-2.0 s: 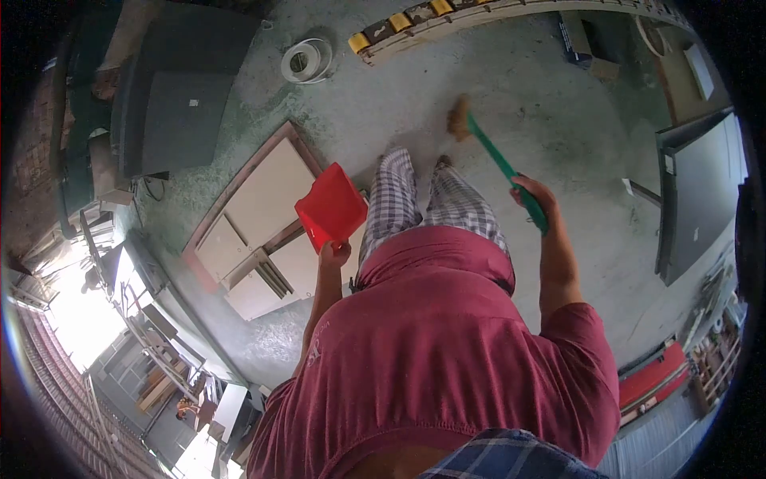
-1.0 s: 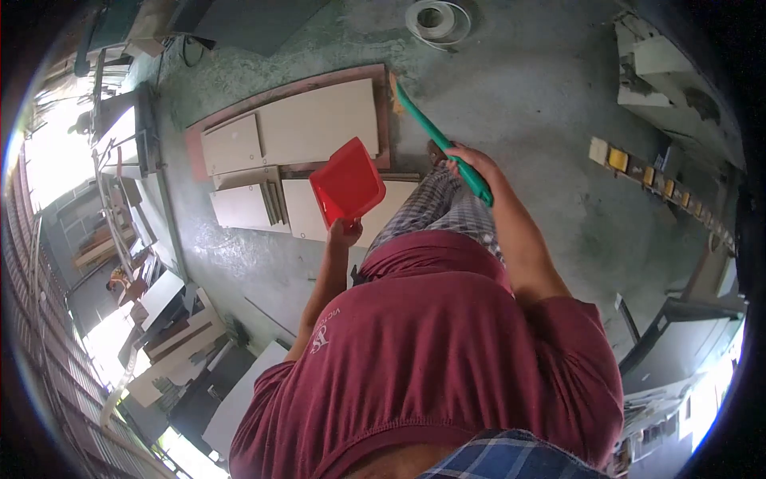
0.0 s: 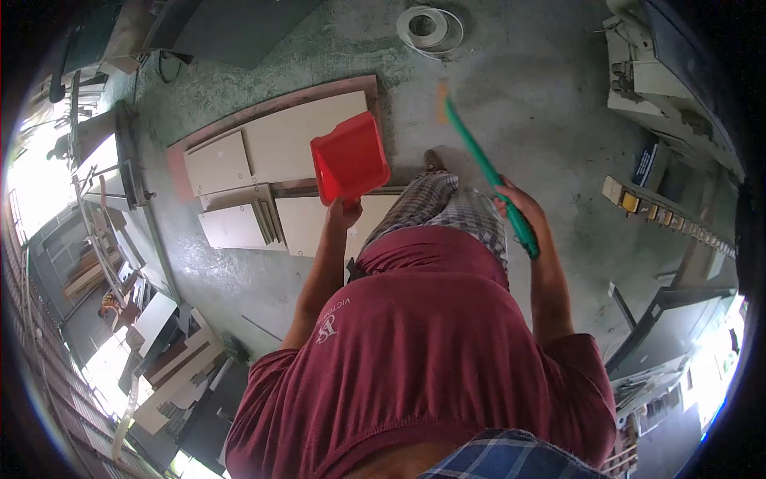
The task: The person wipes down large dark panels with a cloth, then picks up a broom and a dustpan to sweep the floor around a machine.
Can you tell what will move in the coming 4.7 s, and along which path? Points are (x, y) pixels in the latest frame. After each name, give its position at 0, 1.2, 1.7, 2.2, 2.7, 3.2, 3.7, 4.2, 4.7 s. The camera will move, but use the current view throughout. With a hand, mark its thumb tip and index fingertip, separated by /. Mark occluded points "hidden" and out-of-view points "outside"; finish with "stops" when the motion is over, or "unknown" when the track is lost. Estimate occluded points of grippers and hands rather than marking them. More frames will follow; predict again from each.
green-handled broom: (483, 164) (404, 80) (406, 61) (493, 125) (423, 115) (463, 132) (460, 98) (510, 135) (490, 128)
red plastic dustpan: (349, 160) (338, 163) (326, 152) (349, 116) (343, 162) (348, 171) (354, 137) (354, 149) (358, 119)
left hand: (346, 194)/(351, 191) (335, 196)/(341, 195) (323, 184)/(330, 184) (337, 155)/(343, 155) (332, 197)/(340, 199) (344, 202)/(348, 201) (343, 183)/(350, 181) (341, 177)/(346, 180) (342, 162)/(349, 162)
right hand: (500, 187)/(497, 179) (427, 93)/(424, 99) (428, 68)/(424, 74) (506, 147)/(502, 157) (438, 128)/(436, 136) (478, 149)/(473, 150) (477, 111)/(475, 119) (513, 154)/(511, 158) (500, 148)/(497, 148)

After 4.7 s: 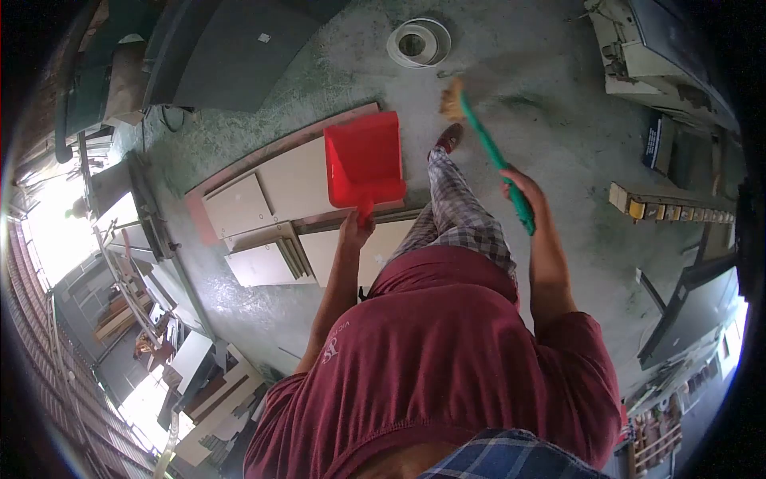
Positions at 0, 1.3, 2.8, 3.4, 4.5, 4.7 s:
green-handled broom: (492, 151) (522, 134) (511, 110) (469, 87) (477, 87) (424, 23)
red plastic dustpan: (364, 162) (334, 97) (310, 139) (274, 28) (269, 51) (268, 71)
left hand: (356, 206)/(362, 205) (324, 125)/(330, 127) (310, 156)/(315, 157) (266, 54)/(273, 56) (260, 76)/(267, 72) (258, 89)/(265, 87)
right hand: (504, 170)/(502, 169) (514, 154)/(517, 153) (505, 127)/(509, 134) (466, 97)/(466, 108) (475, 101)/(476, 113) (434, 36)/(436, 44)

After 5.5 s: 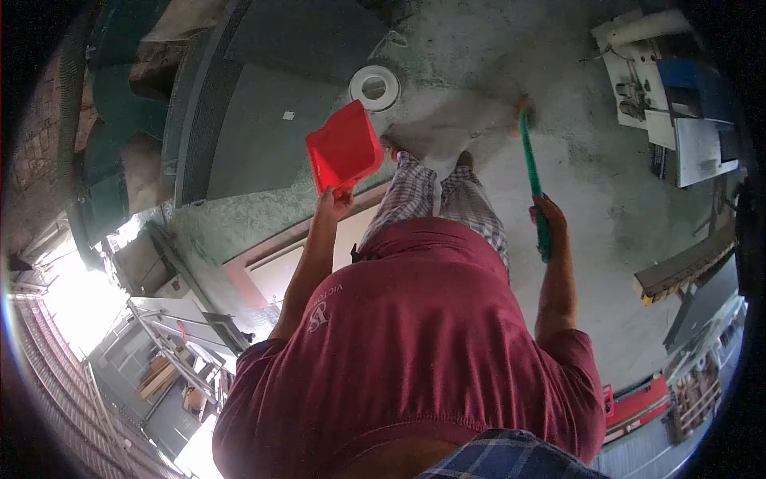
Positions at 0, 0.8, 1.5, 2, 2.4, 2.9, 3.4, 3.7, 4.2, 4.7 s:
green-handled broom: (534, 178) (539, 190) (425, 102) (509, 127) (432, 72) (425, 47) (482, 77) (408, 62) (516, 92) (424, 27)
red plastic dustpan: (343, 150) (355, 177) (333, 149) (302, 132) (309, 72) (322, 98) (330, 69) (342, 50) (331, 62) (329, 53)
left hand: (333, 182)/(342, 182) (343, 202)/(355, 201) (320, 184)/(331, 183) (287, 146)/(295, 147) (289, 101)/(296, 102) (301, 118)/(311, 121) (310, 92)/(321, 94) (316, 74)/(327, 77) (311, 82)/(322, 85) (309, 77)/(320, 79)
right hand: (535, 195)/(534, 196) (548, 210)/(547, 215) (434, 113)/(432, 121) (511, 138)/(509, 143) (438, 89)/(439, 95) (439, 61)/(436, 69) (487, 91)/(485, 94) (415, 73)/(411, 79) (519, 103)/(519, 110) (429, 35)/(426, 39)

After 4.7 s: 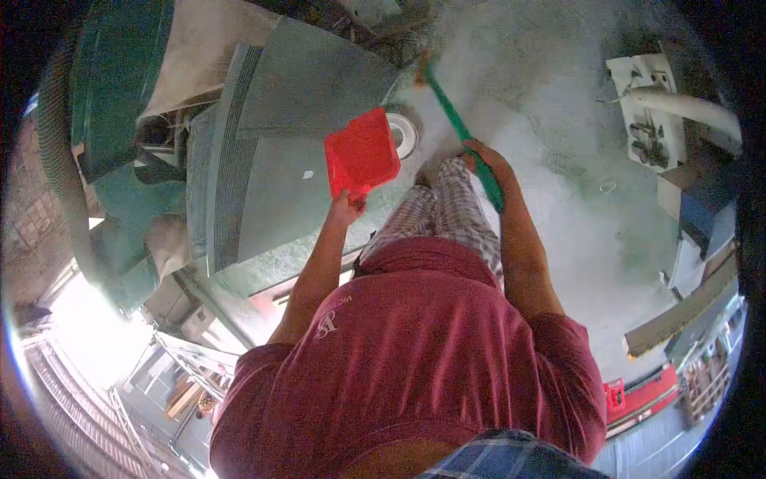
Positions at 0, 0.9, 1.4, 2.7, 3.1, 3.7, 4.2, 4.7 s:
green-handled broom: (462, 132) (571, 176) (476, 81) (480, 40) (527, 64) (541, 60) (559, 97) (529, 93)
red plastic dustpan: (361, 154) (375, 136) (386, 115) (367, 69) (375, 71) (391, 50) (404, 41) (421, 35)
left hand: (346, 185)/(357, 186) (361, 162)/(372, 166) (367, 144)/(376, 148) (352, 98)/(360, 109) (359, 93)/(365, 104) (367, 72)/(368, 87) (376, 55)/(377, 67) (391, 45)/(387, 57)
right hand: (468, 146)/(464, 145) (575, 193)/(571, 194) (492, 87)/(485, 89) (499, 52)/(498, 58) (539, 86)/(539, 94) (552, 75)/(545, 81) (560, 112)/(554, 111) (534, 117)/(530, 118)

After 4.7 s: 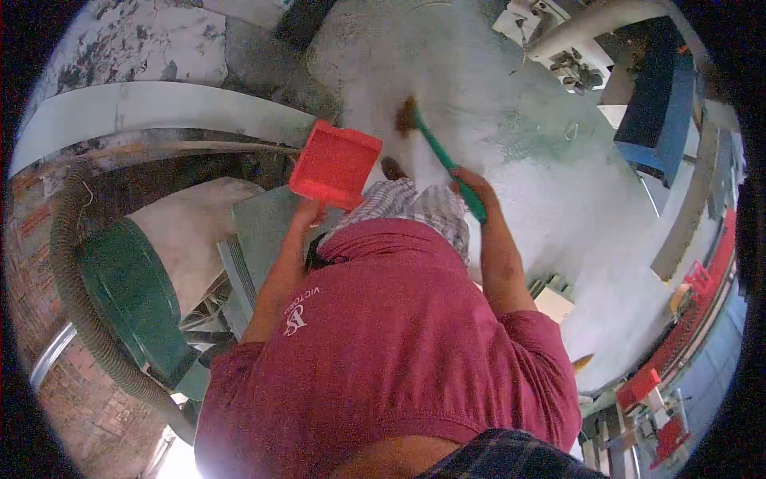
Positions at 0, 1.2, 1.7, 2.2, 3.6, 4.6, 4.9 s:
green-handled broom: (440, 154) (552, 196) (571, 227) (590, 215) (599, 202) (622, 229) (618, 242)
red plastic dustpan: (335, 166) (431, 166) (456, 169) (470, 155) (500, 123) (575, 173) (604, 177)
left hand: (320, 193)/(324, 202) (406, 199)/(397, 207) (440, 192)/(431, 201) (450, 191)/(449, 201) (476, 130)/(466, 141) (564, 185)/(550, 194) (590, 196)/(578, 205)
right hand: (456, 173)/(454, 173) (556, 217)/(554, 210) (574, 248)/(570, 242) (590, 229)/(588, 224) (598, 201)/(595, 196) (615, 241)/(612, 235) (614, 256)/(609, 254)

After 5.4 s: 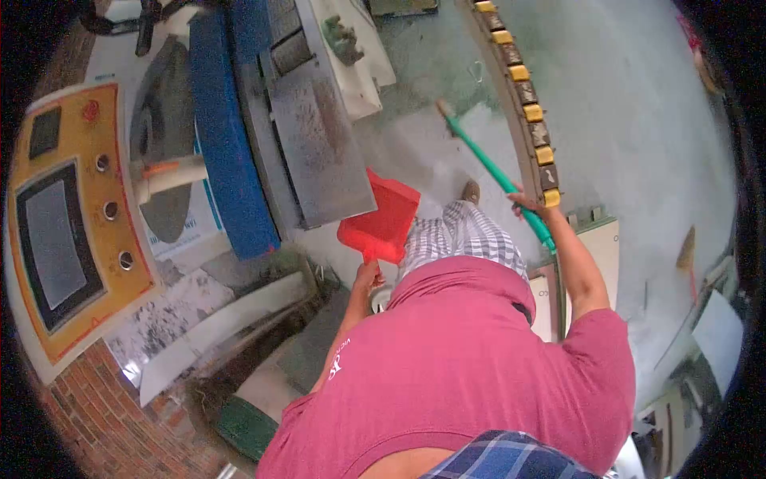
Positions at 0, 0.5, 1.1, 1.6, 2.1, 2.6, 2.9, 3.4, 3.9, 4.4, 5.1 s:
green-handled broom: (493, 171) (496, 150) (498, 196) (510, 162) (393, 191) (477, 162) (413, 192) (447, 143) (425, 166) (403, 128) (472, 152)
red plastic dustpan: (381, 219) (381, 224) (388, 210) (381, 218) (348, 245) (365, 238) (363, 248) (361, 254) (364, 251) (360, 270) (367, 241)
left hand: (376, 259)/(379, 269) (375, 261)/(379, 269) (382, 253)/(383, 263) (376, 261)/(379, 268) (345, 274)/(347, 280) (344, 269)/(346, 275) (352, 273)/(349, 279) (350, 279)/(348, 283) (345, 272)/(349, 279) (351, 280)/(355, 290) (348, 257)/(347, 264)
right hand: (514, 194)/(509, 191) (512, 168)/(513, 161) (519, 215)/(518, 211) (530, 178)/(523, 175) (401, 200)/(402, 201) (477, 179)/(479, 171) (419, 202)/(419, 205) (451, 157)/(451, 159) (434, 181)/(434, 183) (406, 142)/(407, 147) (471, 175)/(472, 168)

